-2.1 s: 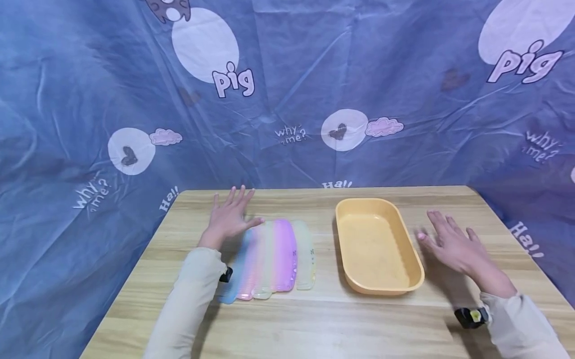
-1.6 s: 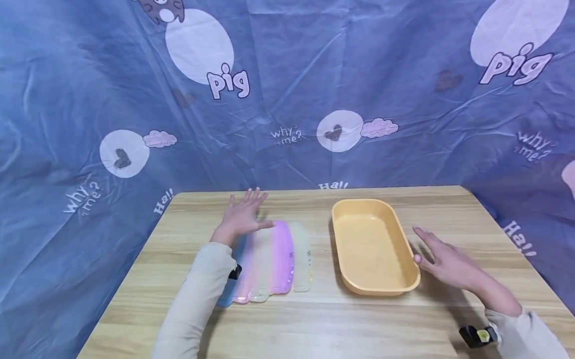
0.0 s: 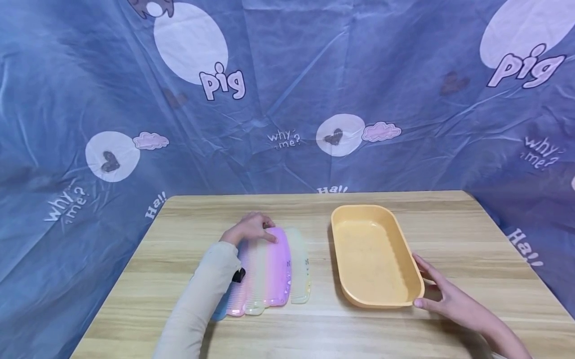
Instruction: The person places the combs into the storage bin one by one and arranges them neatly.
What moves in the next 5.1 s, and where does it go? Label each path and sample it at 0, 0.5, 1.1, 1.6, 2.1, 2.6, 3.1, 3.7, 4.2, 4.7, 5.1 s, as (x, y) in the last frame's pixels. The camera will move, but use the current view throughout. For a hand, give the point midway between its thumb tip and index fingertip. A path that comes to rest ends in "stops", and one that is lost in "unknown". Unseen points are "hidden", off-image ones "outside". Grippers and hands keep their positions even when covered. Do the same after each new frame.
purple comb: (279, 265) (279, 266) (280, 263) (280, 263) (281, 259) (285, 255) (304, 244) (331, 230) (350, 237) (348, 246) (348, 249)
left hand: (281, 236) (277, 239) (279, 236) (280, 234) (281, 229) (284, 221) (300, 210) (322, 196) (340, 204) (346, 214) (348, 216)

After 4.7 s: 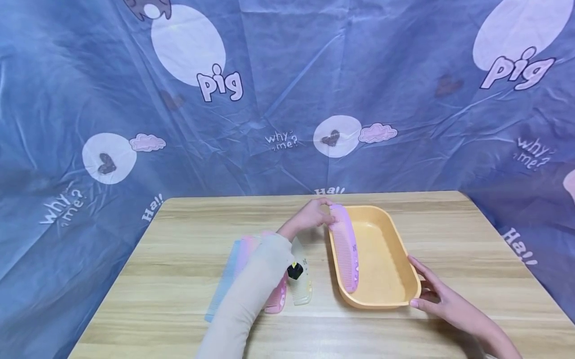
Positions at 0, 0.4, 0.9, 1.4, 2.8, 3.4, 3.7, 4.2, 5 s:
purple comb: (345, 246) (345, 249) (346, 251) (349, 262) stops
pink comb: (278, 294) (278, 294) (278, 294) (278, 294) (278, 294) (278, 294) (278, 294) (266, 269) (266, 264)
left hand: (343, 215) (345, 216) (346, 219) (342, 218) (301, 217) (281, 225) (275, 231) stops

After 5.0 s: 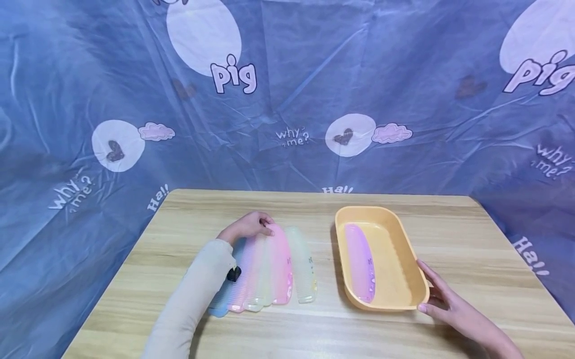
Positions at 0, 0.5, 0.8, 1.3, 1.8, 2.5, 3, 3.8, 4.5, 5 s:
pink comb: (281, 263) (283, 259) (285, 257) (293, 248) (307, 238) (333, 223) (361, 228) (378, 245) (389, 250) (393, 257)
left hand: (278, 231) (278, 224) (281, 220) (287, 209) (294, 197) (320, 183) (346, 188) (369, 210) (381, 218) (383, 224)

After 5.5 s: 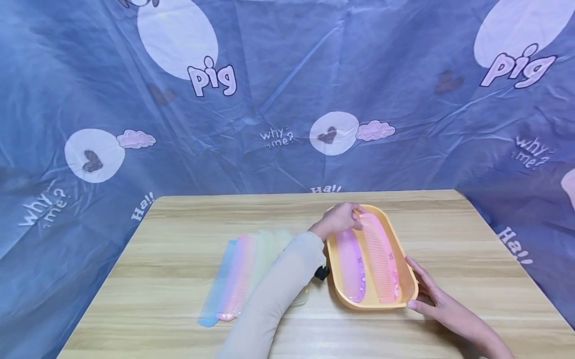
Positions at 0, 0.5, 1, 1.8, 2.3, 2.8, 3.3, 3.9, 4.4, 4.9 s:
pale yellow comb: (300, 297) (300, 297) (300, 297) (300, 297) (300, 297) (300, 297) (300, 297) (284, 264) stops
left hand: (373, 222) (372, 221) (366, 215) (336, 210) (311, 215) (298, 225) (289, 233) stops

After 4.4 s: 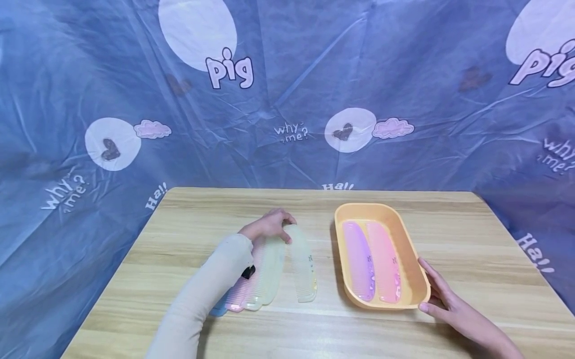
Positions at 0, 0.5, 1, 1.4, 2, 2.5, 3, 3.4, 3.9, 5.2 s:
pale yellow comb: (303, 263) (303, 262) (304, 260) (306, 259) (308, 257) (317, 245) (338, 239) (350, 238) (358, 245) (357, 258)
left hand: (300, 235) (299, 232) (302, 227) (304, 225) (309, 218) (315, 204) (334, 196) (346, 197) (358, 206) (356, 222)

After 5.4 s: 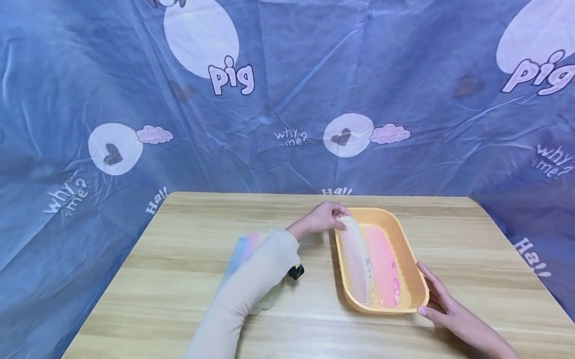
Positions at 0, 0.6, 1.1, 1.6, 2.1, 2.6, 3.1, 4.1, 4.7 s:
pale yellow-green comb: (271, 295) (271, 295) (271, 295) (271, 295) (271, 295) (271, 295) (271, 295) (260, 274) (262, 271)
left hand: (356, 225) (354, 220) (340, 217) (315, 215) (296, 220) (285, 226) (278, 230) (278, 235) (280, 230)

